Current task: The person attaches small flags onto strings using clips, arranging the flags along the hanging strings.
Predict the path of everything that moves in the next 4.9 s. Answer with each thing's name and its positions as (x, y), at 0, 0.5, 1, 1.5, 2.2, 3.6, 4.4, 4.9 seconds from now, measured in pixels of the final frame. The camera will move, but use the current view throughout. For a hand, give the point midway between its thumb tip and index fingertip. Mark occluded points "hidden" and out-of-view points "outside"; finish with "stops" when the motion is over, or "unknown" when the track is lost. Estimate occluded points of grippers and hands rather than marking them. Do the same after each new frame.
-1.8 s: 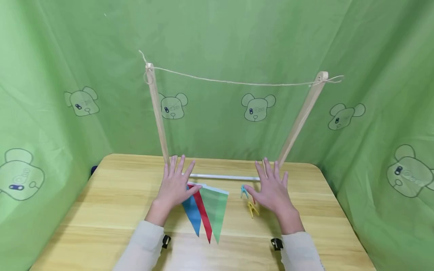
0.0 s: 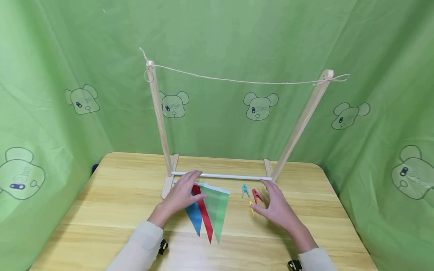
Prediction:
left hand: (215, 182) (216, 183) (216, 183) (216, 183) (216, 185) (216, 189) stops
right hand: (266, 191) (264, 201) (263, 207) (263, 210) stops

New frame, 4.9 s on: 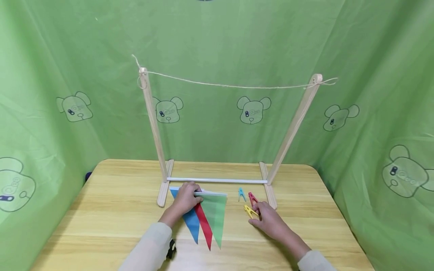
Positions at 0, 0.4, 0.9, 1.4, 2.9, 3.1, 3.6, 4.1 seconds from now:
green triangular flag: (215, 211) (215, 210) (215, 209) (214, 208) (216, 184) (218, 180) (222, 174) (227, 167)
yellow clothespin: (251, 212) (252, 211) (252, 208) (255, 201) (262, 175) (264, 171) (266, 162) (270, 154)
left hand: (213, 196) (214, 195) (216, 192) (216, 189) (222, 171) (224, 169) (226, 161) (230, 154)
right hand: (261, 214) (262, 213) (263, 210) (266, 202) (274, 177) (275, 172) (279, 163) (283, 156)

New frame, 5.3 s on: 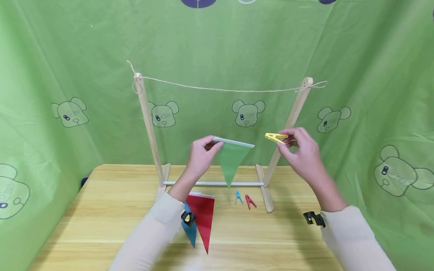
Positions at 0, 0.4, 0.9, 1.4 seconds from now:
green triangular flag: (232, 157) (235, 154) (239, 149) (244, 145)
yellow clothespin: (276, 138) (279, 130) (282, 122) (286, 112)
left hand: (233, 143) (236, 140) (240, 135) (245, 131)
right hand: (289, 140) (292, 132) (295, 124) (299, 114)

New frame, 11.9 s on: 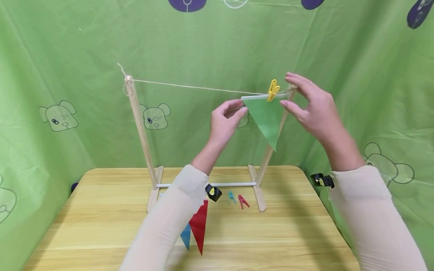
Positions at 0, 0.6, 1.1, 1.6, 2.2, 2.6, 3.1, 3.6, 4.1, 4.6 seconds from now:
left hand: (255, 106) (244, 116) (235, 127) (224, 140) (217, 156) (213, 162) (208, 172) (201, 181) (200, 190) (200, 192)
right hand: (293, 91) (294, 109) (284, 127) (277, 143) (264, 158) (261, 166) (257, 176) (255, 186) (253, 194) (252, 198)

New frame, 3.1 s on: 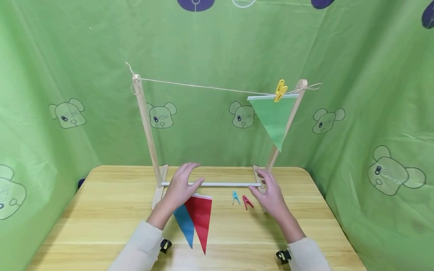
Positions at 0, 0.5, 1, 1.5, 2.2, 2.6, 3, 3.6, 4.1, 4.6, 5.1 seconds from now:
left hand: (213, 172) (206, 181) (204, 190) (204, 192) (202, 192) (200, 192) (200, 193) (200, 195) stops
right hand: (262, 177) (259, 187) (257, 195) (257, 199) (256, 203) stops

